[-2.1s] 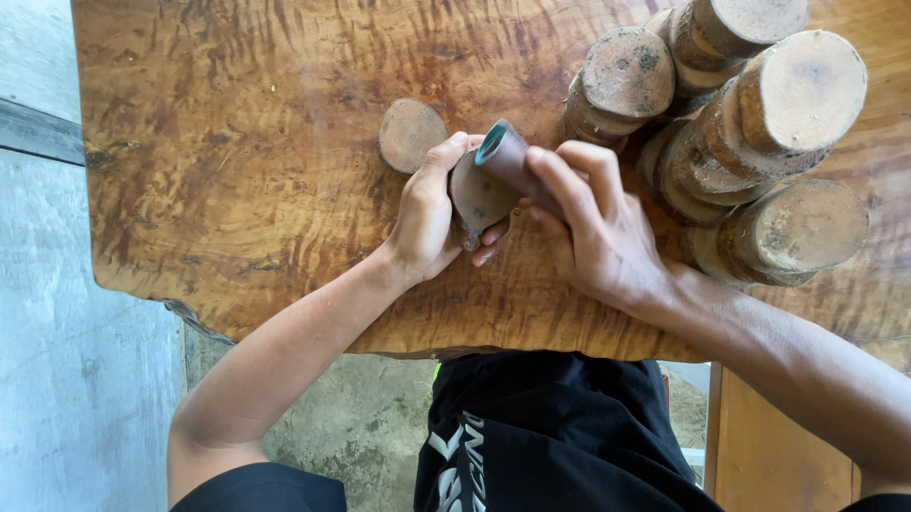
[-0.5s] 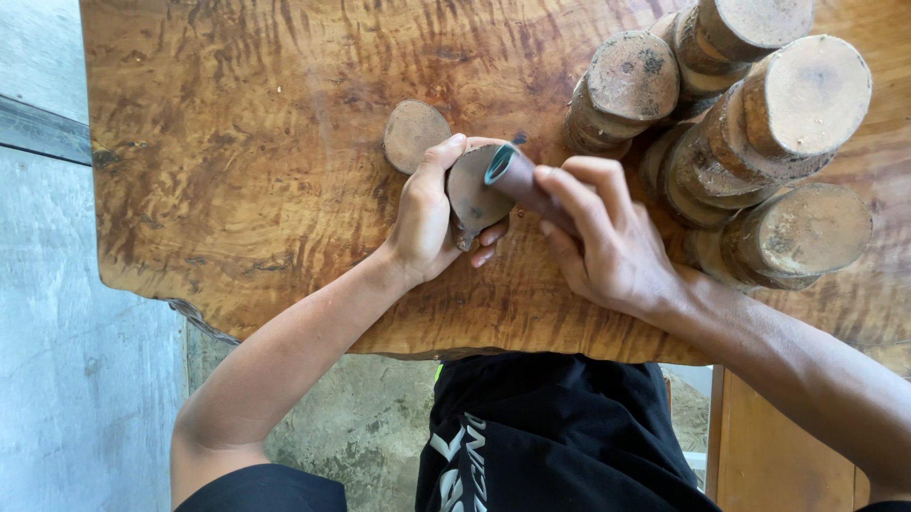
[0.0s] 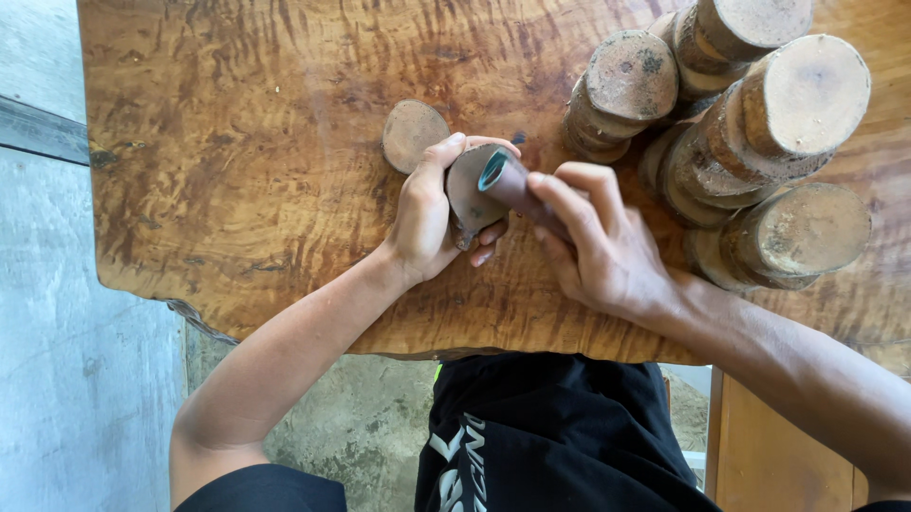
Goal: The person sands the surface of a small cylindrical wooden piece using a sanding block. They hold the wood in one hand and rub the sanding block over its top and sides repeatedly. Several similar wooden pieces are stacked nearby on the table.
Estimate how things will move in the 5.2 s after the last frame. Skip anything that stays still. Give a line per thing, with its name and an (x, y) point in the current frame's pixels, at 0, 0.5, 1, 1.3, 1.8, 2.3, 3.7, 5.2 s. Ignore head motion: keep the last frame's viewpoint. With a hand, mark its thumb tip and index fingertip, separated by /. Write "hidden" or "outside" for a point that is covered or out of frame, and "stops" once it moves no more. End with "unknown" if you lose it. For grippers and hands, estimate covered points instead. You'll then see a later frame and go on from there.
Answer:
rolled maroon sandpaper with teal backing: (525, 192) (509, 217) (529, 170) (505, 209) (531, 186) (509, 239) (542, 180) (533, 165)
left hand: (462, 135)/(514, 161) (459, 134)/(512, 155) (462, 134)/(514, 159) (460, 136)/(513, 158) (460, 135)/(514, 161) (464, 136)/(519, 141) stops
right hand: (549, 226)/(546, 173) (532, 239)/(522, 195) (538, 212)/(540, 163) (528, 231)/(518, 193) (549, 226)/(543, 174) (535, 250)/(515, 212) (559, 217)/(550, 167) (536, 205)/(537, 158)

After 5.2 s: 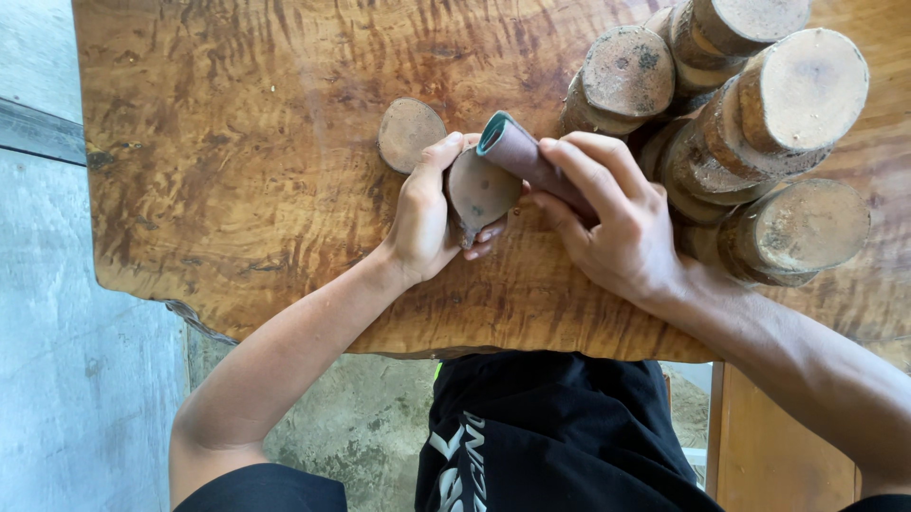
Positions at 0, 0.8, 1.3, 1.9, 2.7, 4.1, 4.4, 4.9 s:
rolled maroon sandpaper with teal backing: (530, 162) (520, 167) (509, 208) (533, 165) (502, 187) (501, 203) (509, 177) (508, 180)
right hand: (533, 202)/(533, 156) (525, 207)/(531, 170) (523, 227)/(530, 191) (547, 206)/(559, 149) (528, 216)/(515, 198) (536, 221)/(509, 209) (535, 206)/(513, 192) (536, 210)/(513, 196)

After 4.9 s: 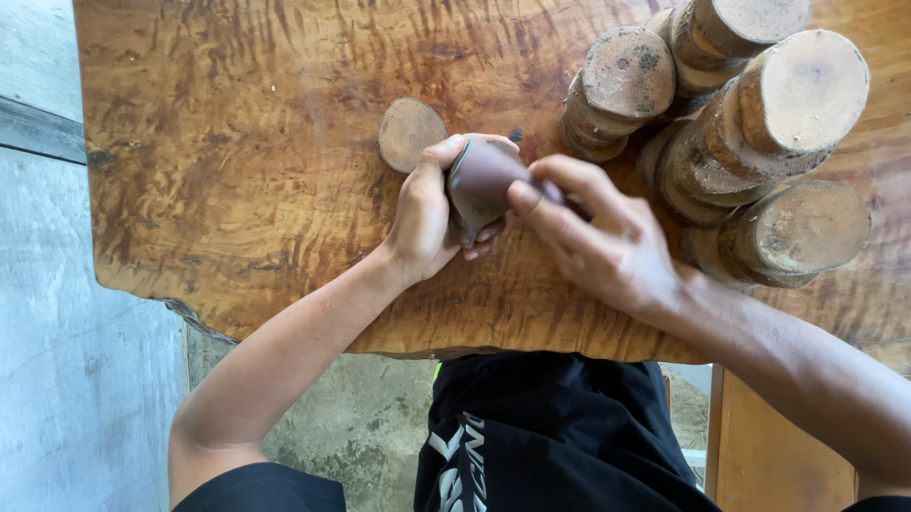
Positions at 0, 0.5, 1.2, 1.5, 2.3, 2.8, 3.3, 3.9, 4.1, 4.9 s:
rolled maroon sandpaper with teal backing: (508, 181) (521, 162) (519, 162) (518, 163) (518, 192) (512, 223) (531, 180) (521, 224) (537, 196) (532, 204)
right hand: (536, 210)/(512, 196) (537, 199)/(519, 179) (539, 202)/(519, 181) (543, 205)/(520, 188) (554, 225)/(528, 211) (555, 241)/(524, 230) (558, 216)/(533, 204) (567, 244)/(539, 229) (569, 230)/(542, 217) (541, 227)/(545, 180)

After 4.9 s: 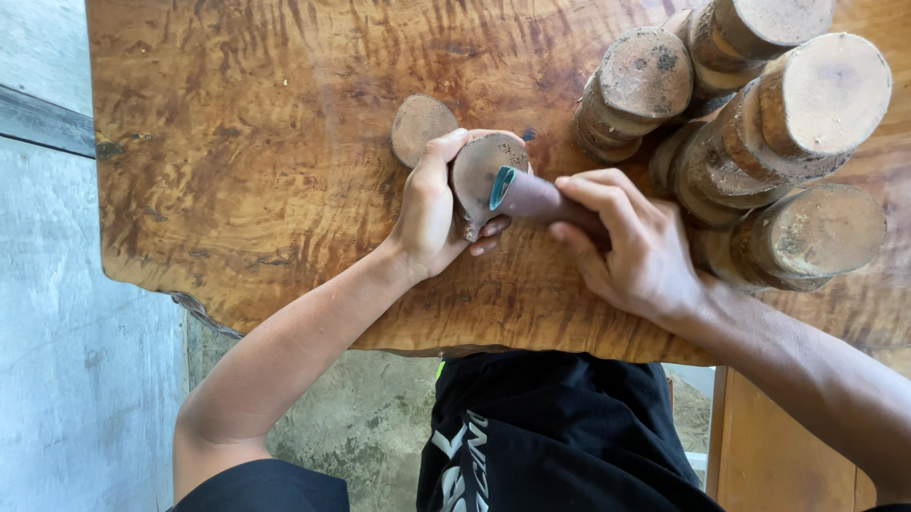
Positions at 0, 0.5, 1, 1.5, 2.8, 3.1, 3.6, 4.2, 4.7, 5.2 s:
round wooden disc with a small nub: (490, 178) (489, 179) (489, 180) (490, 177) (496, 180) (497, 185) (505, 194) stops
rolled maroon sandpaper with teal backing: (547, 203) (555, 194) (551, 200) (525, 231) (546, 168) (540, 172) (544, 169) (544, 176) (524, 217) (547, 173)
left hand: (464, 129)/(516, 131) (463, 135)/(519, 136) (463, 133)/(519, 135) (467, 130)/(523, 127) (469, 137)/(523, 139) (470, 135)/(526, 138) (479, 143)/(533, 150) stops
right hand: (555, 226)/(560, 180) (571, 222)/(573, 177) (564, 237)/(568, 193) (545, 252)/(542, 208) (555, 207)/(565, 163) (548, 209)/(557, 168) (553, 202)/(562, 157) (550, 209)/(557, 165) (544, 234)/(534, 190) (561, 204)/(557, 167)

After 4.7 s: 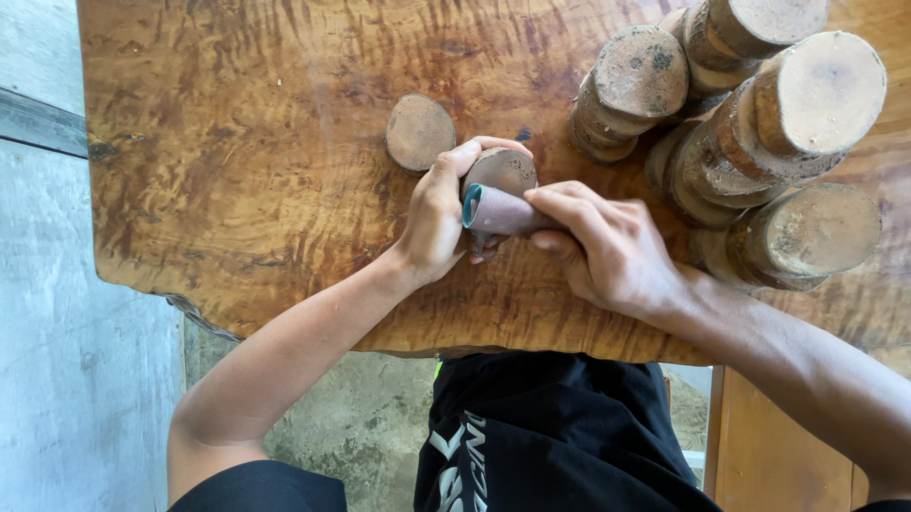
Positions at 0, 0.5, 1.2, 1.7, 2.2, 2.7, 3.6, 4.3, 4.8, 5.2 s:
round wooden disc with a small nub: (500, 189) (496, 191) (491, 187) (488, 184) (488, 187) (487, 185) (482, 182) stops
rolled maroon sandpaper with teal backing: (517, 216) (540, 172) (552, 169) (526, 211) (551, 167) (525, 213) (551, 190) (547, 189) (517, 221) (512, 230)
left hand: (470, 145)/(528, 145) (469, 141)/(524, 146) (464, 140)/(520, 142) (463, 140)/(521, 141) (463, 139)/(522, 141) (463, 140)/(521, 141) (454, 137)/(515, 139) (446, 136)/(502, 129) (453, 135)/(508, 132) (453, 136)/(510, 133)
right hand: (537, 233)/(527, 189) (554, 203)/(550, 166) (569, 196)/(567, 159) (551, 220)/(547, 189) (572, 195)/(569, 163) (547, 220)/(543, 192) (570, 214)/(572, 181) (559, 217)/(562, 183) (538, 234)/(539, 200) (532, 240)/(529, 203)

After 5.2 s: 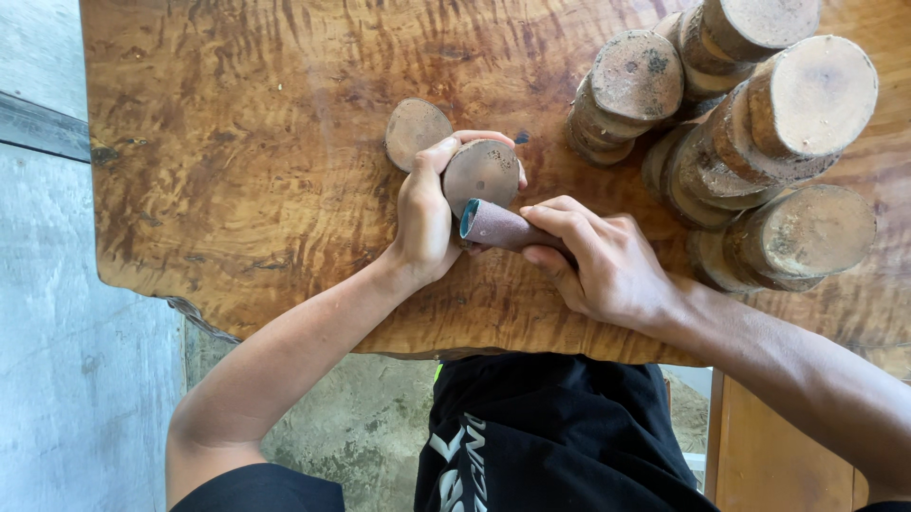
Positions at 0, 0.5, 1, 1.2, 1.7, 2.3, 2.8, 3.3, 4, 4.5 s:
rolled maroon sandpaper with teal backing: (512, 232) (534, 206) (540, 207) (546, 194) (538, 205) (548, 188) (526, 218) (541, 175) (533, 189) (527, 196)
right hand: (531, 242)/(529, 205) (547, 229)/(545, 195) (555, 228)/(555, 194) (559, 216)/(559, 184) (555, 224)/(555, 193) (563, 213)/(563, 182) (545, 227)/(545, 196) (561, 194)/(560, 164) (556, 208)/(553, 174) (547, 216)/(547, 183)

